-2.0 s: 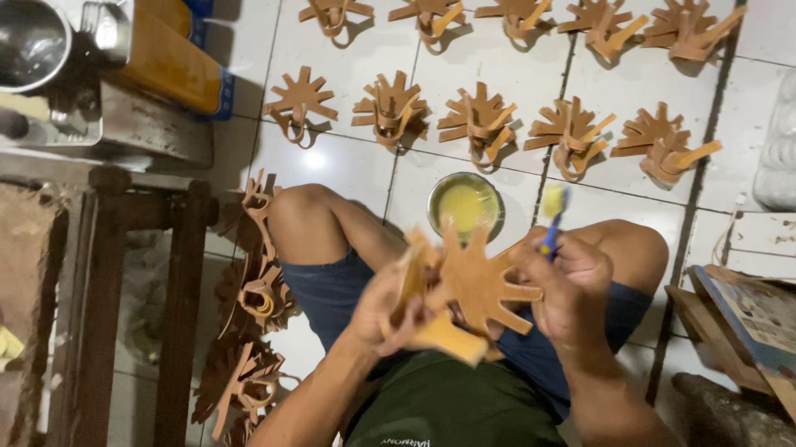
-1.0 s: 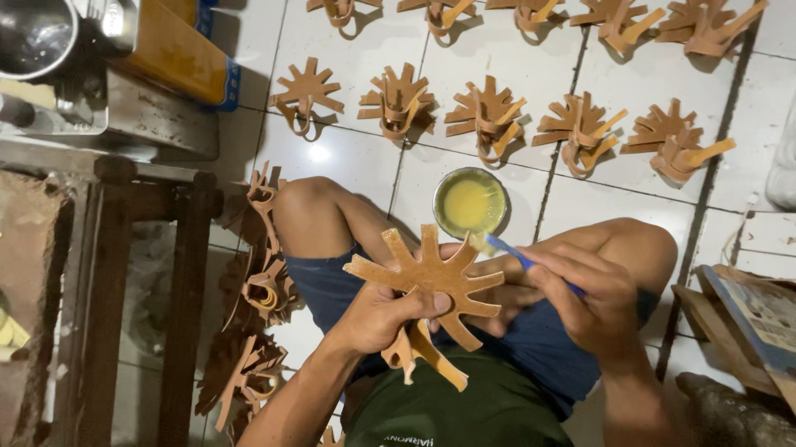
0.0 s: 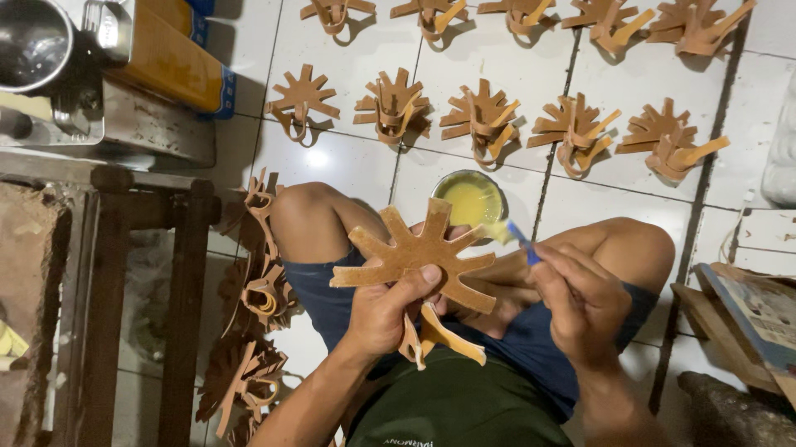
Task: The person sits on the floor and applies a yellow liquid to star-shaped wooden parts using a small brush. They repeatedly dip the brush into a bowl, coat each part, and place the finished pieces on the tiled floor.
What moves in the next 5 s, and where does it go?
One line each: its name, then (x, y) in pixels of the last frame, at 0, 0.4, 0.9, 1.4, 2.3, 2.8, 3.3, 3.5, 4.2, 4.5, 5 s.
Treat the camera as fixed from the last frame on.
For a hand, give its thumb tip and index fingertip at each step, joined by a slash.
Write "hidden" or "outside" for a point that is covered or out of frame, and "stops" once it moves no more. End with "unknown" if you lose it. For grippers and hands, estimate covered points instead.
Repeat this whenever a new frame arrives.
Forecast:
blue toothbrush: (527, 248) (512, 251) (527, 229) (514, 233) (510, 233) (527, 239) (501, 245) (516, 245) (543, 220) (508, 253) (504, 245)
tan star-shaped piece with strap: (417, 258) (419, 260) (411, 243) (418, 246) (417, 246) (397, 232) (404, 239) (398, 238) (391, 233) (394, 226) (393, 222)
left hand: (429, 269)/(440, 230) (430, 272)/(444, 239) (409, 246)/(429, 243) (425, 254)/(435, 263) (424, 256)/(435, 263) (404, 239)/(427, 229) (405, 248)/(430, 258) (397, 248)/(416, 265) (400, 237)/(438, 230) (392, 228)/(433, 249) (389, 223)/(433, 252)
right hand: (540, 258)/(531, 239) (527, 263)/(520, 245) (538, 249)/(527, 233) (526, 253)/(515, 238) (520, 252)/(509, 239) (538, 261)/(529, 239) (515, 262)/(509, 243) (529, 258)/(522, 236) (553, 244)/(542, 222) (519, 268)/(515, 249) (520, 262)/(515, 243)

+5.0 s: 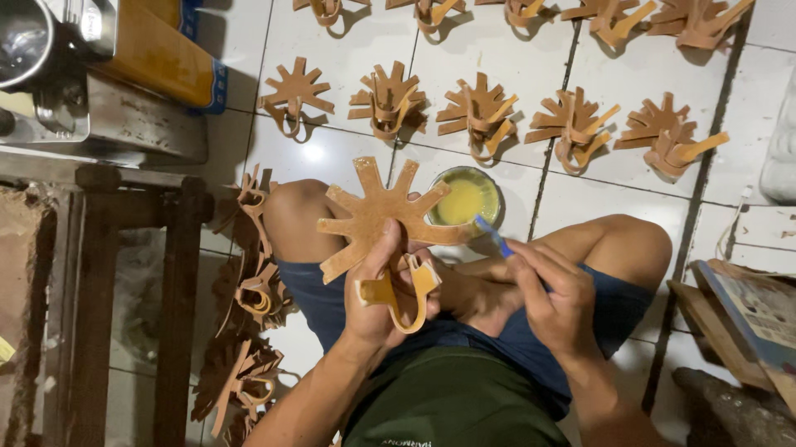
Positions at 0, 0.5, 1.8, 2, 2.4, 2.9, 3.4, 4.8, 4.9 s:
blue toothbrush: (501, 243) (511, 211) (498, 268) (494, 258) (519, 260) (496, 267) (485, 270) (679, 64) outside
tan star-shaped piece with strap: (388, 221) (385, 224) (357, 229) (351, 231) (348, 228) (356, 228) (357, 222) (649, 8) outside
left hand: (384, 222)/(429, 251) (385, 233)/(419, 262) (412, 248)/(402, 243) (410, 245)/(399, 237) (409, 241)/(402, 238) (412, 245)/(398, 223) (408, 236)/(403, 227) (450, 290)/(446, 307) (454, 282)/(451, 297)
right hand: (517, 260)/(512, 241) (523, 232)/(516, 213) (511, 282)/(502, 262) (505, 272)/(500, 254) (536, 271)/(528, 252) (516, 280)/(509, 263) (503, 283)/(500, 267) (656, 64)/(650, 74) outside

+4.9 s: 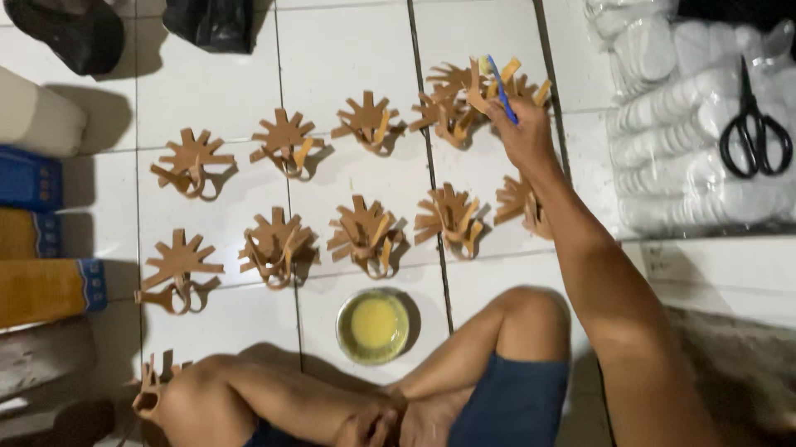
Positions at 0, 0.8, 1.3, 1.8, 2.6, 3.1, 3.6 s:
blue toothbrush: (502, 94) (456, 101) (453, 256) (431, 285) (435, 274) (393, 377) (441, 363)
tan star-shaped piece with strap: (473, 84) (441, 105) (442, 115) stops
tan star-shaped piece with strap: hidden hidden hidden outside outside outside (374, 436)
left hand: (396, 399)/(399, 415) (397, 393)/(402, 406) (399, 397)/(405, 402) outside outside (312, 422)/(318, 400) (379, 436)/(385, 422)
right hand: (479, 98)/(479, 100) (436, 102)/(441, 114) (435, 253)/(433, 251) (414, 294)/(409, 289) (417, 288)/(410, 283) (366, 407)/(359, 389) (412, 385)/(408, 380)

